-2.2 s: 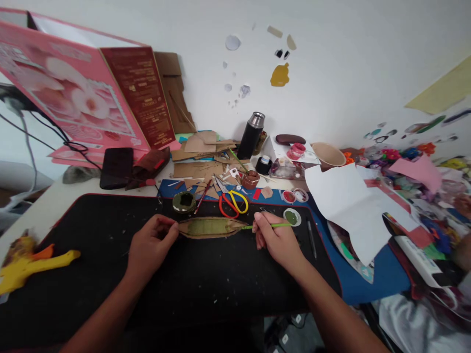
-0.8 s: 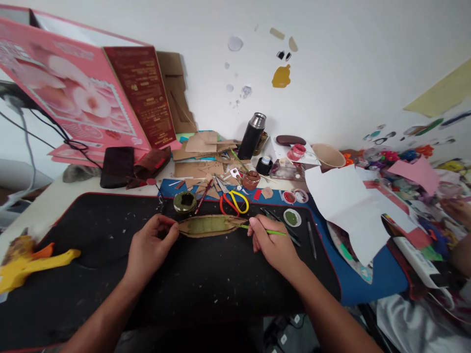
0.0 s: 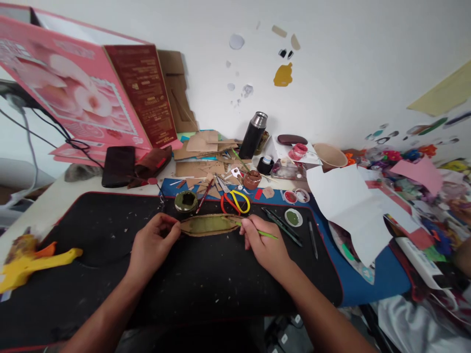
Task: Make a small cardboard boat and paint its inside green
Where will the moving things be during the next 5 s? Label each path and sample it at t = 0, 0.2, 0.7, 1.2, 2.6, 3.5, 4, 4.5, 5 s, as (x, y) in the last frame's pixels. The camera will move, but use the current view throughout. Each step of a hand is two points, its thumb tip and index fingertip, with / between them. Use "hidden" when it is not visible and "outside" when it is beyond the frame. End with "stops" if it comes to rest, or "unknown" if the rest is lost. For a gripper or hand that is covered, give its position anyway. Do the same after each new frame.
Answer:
green paintbrush: (252, 230) (235, 231) (246, 231) (264, 225) (253, 220) (260, 221) (265, 221) (267, 222) (221, 228)
right hand: (242, 220)/(241, 237) (228, 223)/(229, 241) (235, 216)/(236, 238) (252, 210)/(254, 231) (239, 205)/(242, 226) (245, 206)/(249, 227) (251, 206)/(254, 228) (253, 206)/(255, 227) (211, 215)/(213, 237)

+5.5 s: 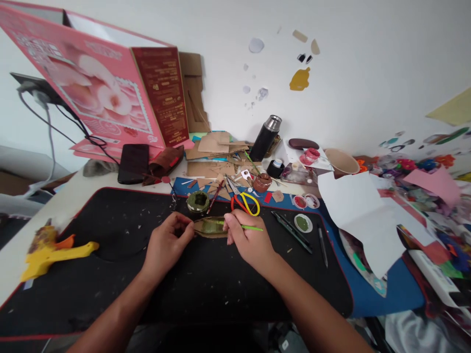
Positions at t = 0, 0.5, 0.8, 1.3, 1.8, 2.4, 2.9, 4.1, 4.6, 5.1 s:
green paintbrush: (237, 226) (239, 232) (236, 231) (232, 229) (250, 228) (230, 237) (255, 230) (236, 231) (234, 233) (239, 232)
right hand: (225, 214)/(225, 234) (227, 220)/(228, 241) (225, 220)/(226, 240) (222, 219)/(222, 238) (242, 217)/(239, 235) (219, 226)/(219, 245) (248, 219)/(245, 236) (226, 220)/(226, 240) stops

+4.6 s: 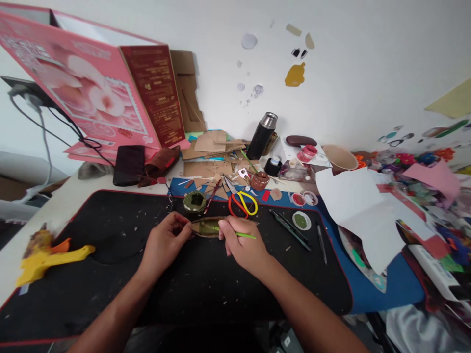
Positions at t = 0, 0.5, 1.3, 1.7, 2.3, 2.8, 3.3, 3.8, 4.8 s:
green paintbrush: (230, 232) (236, 232) (235, 233) (233, 234) (229, 242) (224, 242) (234, 242) (236, 232) (238, 235)
right hand: (221, 219)/(223, 239) (223, 219)/(226, 239) (221, 220)/(225, 241) (222, 221)/(225, 242) (217, 233)/(224, 251) (211, 234)/(220, 250) (220, 230)/(225, 251) (225, 223)/(228, 241) (221, 223)/(226, 243)

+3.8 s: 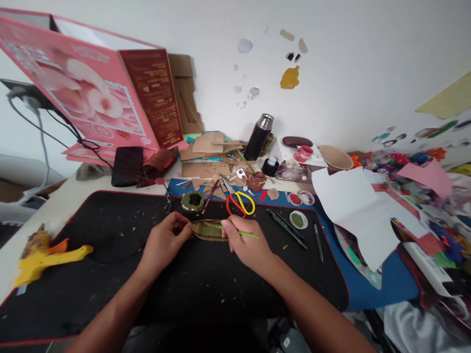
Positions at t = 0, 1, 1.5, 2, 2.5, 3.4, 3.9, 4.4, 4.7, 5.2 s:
small cardboard boat: (217, 230) (216, 231) (216, 231) (222, 245) (222, 243) (208, 247) (202, 246) (195, 228) (191, 226) (184, 228)
green paintbrush: (233, 230) (235, 233) (230, 235) (243, 235) (245, 232) (246, 231) (241, 235) (237, 234) (239, 236) (226, 236)
left hand: (192, 223)/(188, 226) (192, 223)/(188, 226) (193, 224)/(188, 227) (200, 221)/(195, 224) (215, 254)/(215, 251) (201, 281)/(195, 252) (194, 264)/(195, 237) (191, 236)/(188, 220) (186, 233)/(183, 216) (177, 235)/(175, 219)
right hand: (222, 222)/(225, 239) (219, 221)/(224, 241) (219, 224)/(223, 243) (229, 224)/(235, 244) (231, 221)/(236, 240) (231, 219)/(235, 238) (229, 226)/(231, 242) (229, 224)/(228, 239) (226, 231)/(228, 240) (217, 224)/(217, 239)

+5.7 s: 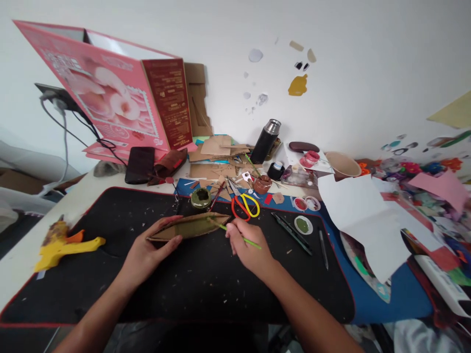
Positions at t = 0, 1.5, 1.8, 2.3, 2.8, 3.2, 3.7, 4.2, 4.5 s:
small cardboard boat: (189, 227) (186, 232) (187, 235) (189, 240) (189, 239) (188, 236) (186, 230) stops
green paintbrush: (236, 234) (251, 233) (242, 237) (242, 236) (246, 232) (244, 231) (243, 230) (246, 231) (254, 229)
left hand: (184, 233)/(182, 218) (181, 240)/(180, 223) (182, 244)/(182, 226) (182, 247)/(186, 233) (182, 247)/(185, 232) (182, 244)/(183, 228) (179, 237)/(177, 222) stops
right hand: (228, 225)/(228, 239) (239, 222)/(240, 238) (232, 226)/(234, 242) (231, 223)/(234, 240) (236, 221)/(238, 237) (236, 219)/(238, 235) (235, 218)/(236, 234) (237, 218)/(238, 234) (245, 215)/(246, 232)

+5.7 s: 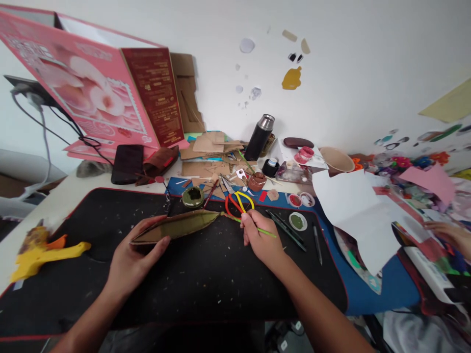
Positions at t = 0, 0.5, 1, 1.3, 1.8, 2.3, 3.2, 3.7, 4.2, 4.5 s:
green paintbrush: (249, 225) (249, 225) (247, 227) (237, 229) (230, 232) (225, 230) (246, 226) stops
right hand: (241, 213)/(242, 229) (240, 215)/(239, 230) (238, 217)/(238, 231) (227, 220)/(229, 233) (220, 222)/(222, 235) (216, 220)/(218, 234) (235, 214)/(234, 229) (239, 210)/(239, 227) (238, 213)/(238, 229) (238, 215)/(238, 231)

